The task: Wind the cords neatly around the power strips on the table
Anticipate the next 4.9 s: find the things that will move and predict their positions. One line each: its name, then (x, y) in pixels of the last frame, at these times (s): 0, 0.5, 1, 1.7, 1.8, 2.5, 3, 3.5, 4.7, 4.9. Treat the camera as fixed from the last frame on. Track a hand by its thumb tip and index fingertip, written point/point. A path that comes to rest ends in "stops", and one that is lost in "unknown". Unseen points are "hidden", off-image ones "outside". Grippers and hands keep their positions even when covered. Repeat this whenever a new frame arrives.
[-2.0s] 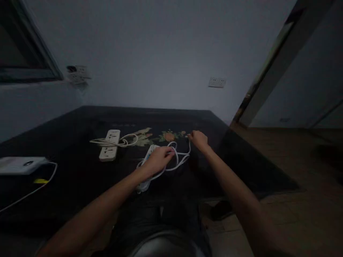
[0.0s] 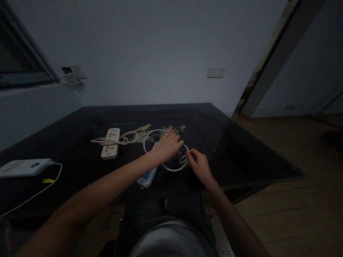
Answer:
left hand: (178, 147)/(181, 145) (173, 148)/(172, 148) (141, 84)/(152, 100) (136, 105)/(138, 111) (136, 110)/(138, 116) (143, 143)/(144, 141) (142, 150)/(145, 150) (154, 165)/(150, 173) (160, 161)/(162, 159) (162, 159)/(162, 160)
right hand: (187, 153)/(187, 159) (188, 154)/(188, 160) (188, 164)/(188, 168) (187, 164)/(187, 163) (187, 164)/(187, 162) (164, 184)/(162, 185) (161, 178)/(156, 179) (160, 173)/(151, 166) (167, 168)/(163, 157) (165, 164)/(162, 160)

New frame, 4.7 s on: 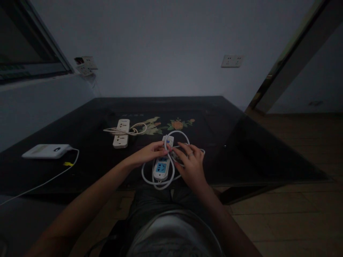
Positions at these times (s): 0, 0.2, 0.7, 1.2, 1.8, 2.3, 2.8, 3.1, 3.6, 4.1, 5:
white power strip with blue sockets and attached cord: (163, 158) (163, 159) (163, 159) (163, 158) (165, 149) (162, 160) (163, 159) (162, 159) (164, 154) (164, 158) (164, 163)
left hand: (169, 152)/(171, 151) (171, 151)/(171, 152) (163, 137)/(165, 139) (159, 140)/(160, 138) (187, 173)/(190, 155) (159, 157)/(161, 161) (109, 139)/(113, 136) (58, 143)/(69, 129) (172, 159)/(174, 160) (180, 151)/(182, 138) (187, 150)/(187, 147)
right hand: (176, 160)/(172, 149) (174, 156)/(171, 152) (225, 173)/(223, 167) (243, 180)/(242, 176) (183, 170)/(179, 168) (195, 164)/(194, 157) (192, 161)/(192, 160) (190, 157)/(192, 157) (189, 155)/(189, 152) (184, 161)/(182, 157) (180, 168)/(175, 166)

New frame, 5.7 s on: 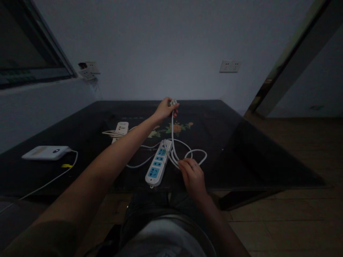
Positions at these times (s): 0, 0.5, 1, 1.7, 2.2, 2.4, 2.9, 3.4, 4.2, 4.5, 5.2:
white power strip with blue sockets and attached cord: (159, 162) (159, 162) (156, 162) (156, 163) (159, 160) (159, 160) (161, 157) (161, 159) (167, 162) stops
left hand: (178, 105)/(175, 103) (128, 75)/(129, 80) (85, 84)/(84, 83) (110, 150)/(107, 145) (155, 127)/(151, 121) (179, 125)/(178, 118) (205, 139)/(207, 135) (198, 139)/(206, 133) (156, 155)/(158, 152) (160, 132)/(162, 132) (115, 73)/(111, 70)
right hand: (182, 165)/(176, 163) (183, 169)/(180, 167) (192, 154)/(189, 146) (182, 161)/(176, 155) (147, 185)/(142, 173) (147, 184)/(142, 174) (147, 186)/(143, 172) (147, 186)/(144, 174) (166, 179)/(160, 167) (171, 180)/(163, 172) (176, 166)/(177, 166)

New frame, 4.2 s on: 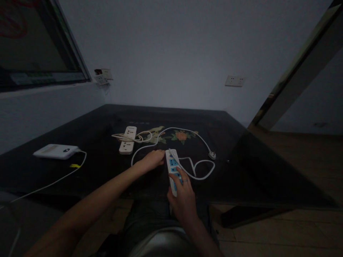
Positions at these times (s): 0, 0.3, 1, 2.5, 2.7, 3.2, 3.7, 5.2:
white power strip with blue sockets and attached cord: (174, 170) (178, 170) (181, 169) (184, 168) (184, 167) (184, 168) (183, 167) (169, 168)
left hand: (163, 161)/(164, 158) (169, 139)/(170, 139) (142, 85)/(138, 82) (152, 159)/(151, 161) (160, 166)/(168, 165) (174, 158)/(176, 157) (170, 145)/(175, 144) (172, 175)/(167, 155)
right hand: (173, 187)/(169, 174) (179, 189)/(171, 180) (185, 175)/(186, 175) (244, 120)/(246, 120) (243, 123)/(245, 123) (236, 132)/(236, 132) (239, 142)/(237, 140) (223, 131)/(226, 134)

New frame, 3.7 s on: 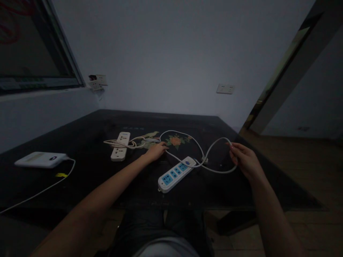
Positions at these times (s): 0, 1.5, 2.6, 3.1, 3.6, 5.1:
white power strip with blue sockets and attached cord: (176, 173) (161, 174) (136, 174) (145, 172) (150, 173) (152, 177)
left hand: (163, 150)/(169, 149) (164, 182)/(160, 161) (142, 174)/(138, 163) (142, 169)/(142, 161) (141, 167)/(147, 163) (146, 170)/(148, 164)
right hand: (229, 147)/(227, 145) (212, 137)/(215, 140) (164, 205)/(157, 211) (160, 200)/(156, 200) (153, 209)/(146, 195) (160, 209)/(150, 194)

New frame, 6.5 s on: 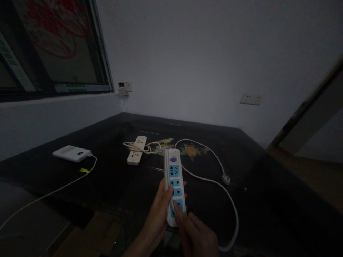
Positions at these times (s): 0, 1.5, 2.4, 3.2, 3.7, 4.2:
white power strip with blue sockets and attached cord: (175, 186) (168, 181) (166, 175) (162, 181) (147, 179) (197, 221)
left hand: (173, 183)/(175, 177) (163, 178)/(171, 178) (160, 177)/(169, 182) (149, 181)/(170, 200) (136, 176)/(153, 193) (173, 226)/(181, 233)
right hand: (180, 223)/(172, 204) (197, 188)/(199, 196) (211, 191)/(214, 200) (197, 204)/(209, 220) (205, 200)/(204, 214) (187, 191)/(187, 189)

